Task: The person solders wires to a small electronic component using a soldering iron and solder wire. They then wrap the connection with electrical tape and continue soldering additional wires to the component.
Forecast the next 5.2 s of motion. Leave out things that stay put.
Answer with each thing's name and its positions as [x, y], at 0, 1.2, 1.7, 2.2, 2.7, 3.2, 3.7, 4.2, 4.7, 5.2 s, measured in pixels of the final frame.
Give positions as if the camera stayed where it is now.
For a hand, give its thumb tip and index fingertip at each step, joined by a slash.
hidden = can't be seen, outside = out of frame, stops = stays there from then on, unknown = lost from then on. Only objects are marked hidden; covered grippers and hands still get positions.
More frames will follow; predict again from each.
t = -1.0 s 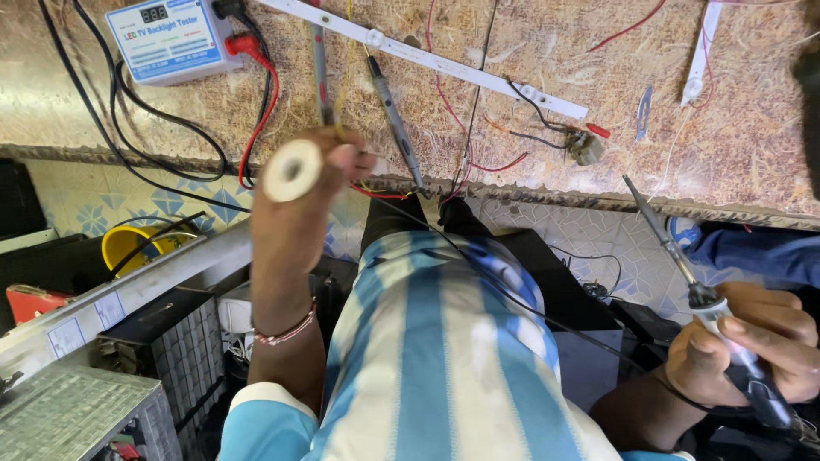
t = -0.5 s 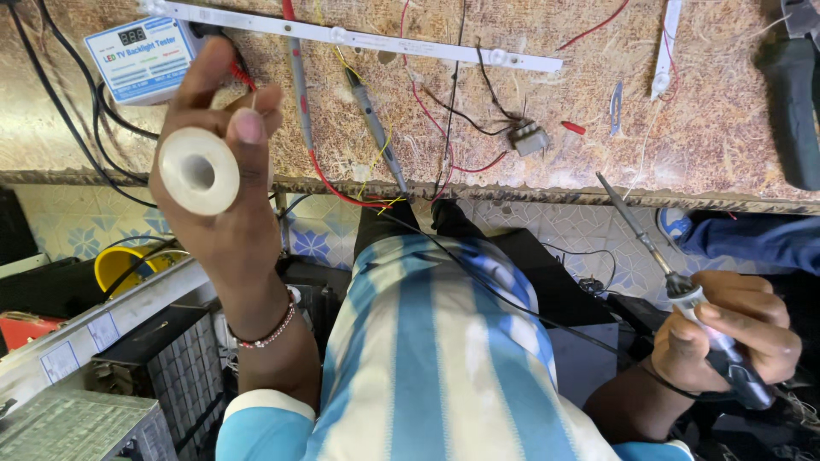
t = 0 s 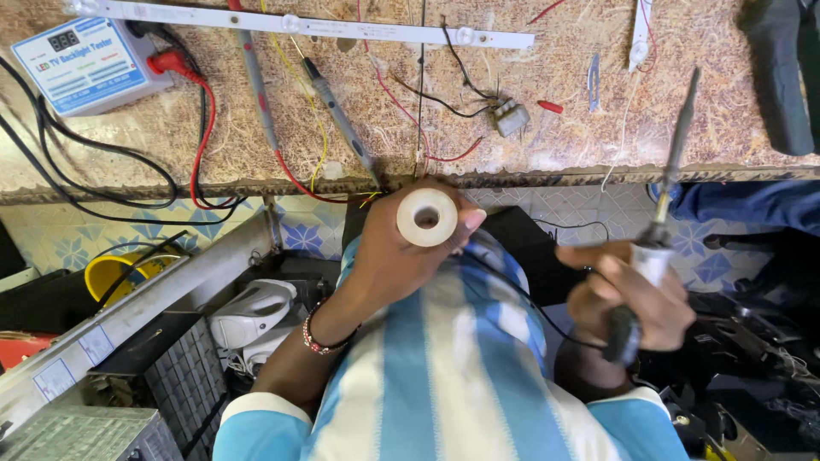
white spool of solder wire: [427, 218] [349, 158] [460, 185] [484, 186] [490, 186] stops
soldering iron: [656, 239] [633, 160] [623, 160] [659, 191] [653, 260] [620, 251] stops
small metal component with black wires: [509, 118] [529, 152] [524, 149] [536, 130] [541, 131] stops
left hand: [473, 219]/[465, 223] [409, 159]/[408, 145] [500, 191]/[508, 156] [529, 185]/[527, 159] [534, 186]/[532, 163] stops
right hand: [593, 268]/[600, 266] [516, 162]/[556, 168] [512, 161]/[551, 163] [557, 209]/[584, 201] [681, 324]/[678, 274] [643, 307]/[626, 270] [645, 315]/[619, 274] [641, 315]/[613, 279] [634, 304]/[613, 280] [638, 310]/[616, 282]

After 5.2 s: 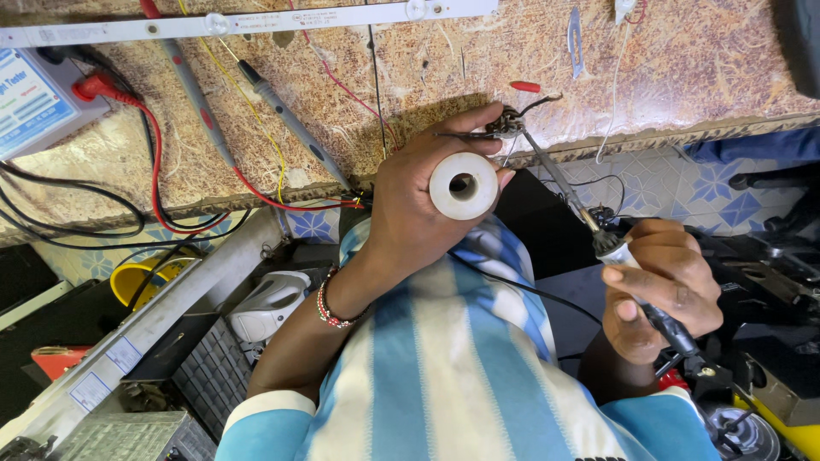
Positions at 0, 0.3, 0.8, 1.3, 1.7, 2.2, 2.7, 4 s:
white spool of solder wire: [464, 186] [466, 185] [466, 187] [465, 188] [465, 189] [463, 192] [462, 193] [343, 124]
soldering iron: [607, 243] [606, 244] [605, 244] [611, 244] [611, 244] [607, 244] [650, 254] [702, 213]
small metal component with black wires: [507, 123] [507, 123] [505, 124] [506, 125] [505, 125] [504, 125] [504, 126] [518, 145]
left hand: [511, 178]/[501, 157] [514, 177]/[500, 162] [513, 178]/[500, 161] [511, 177]/[497, 166] [512, 179]/[496, 162] [510, 182]/[496, 161] [510, 184]/[497, 157] [373, 161]/[302, 70]
right hand: [634, 307]/[611, 273] [630, 300]/[609, 272] [629, 304]/[609, 273] [635, 311]/[615, 273] [634, 304]/[616, 273] [631, 303]/[612, 272] [686, 319]/[663, 285] [732, 247]/[734, 227]

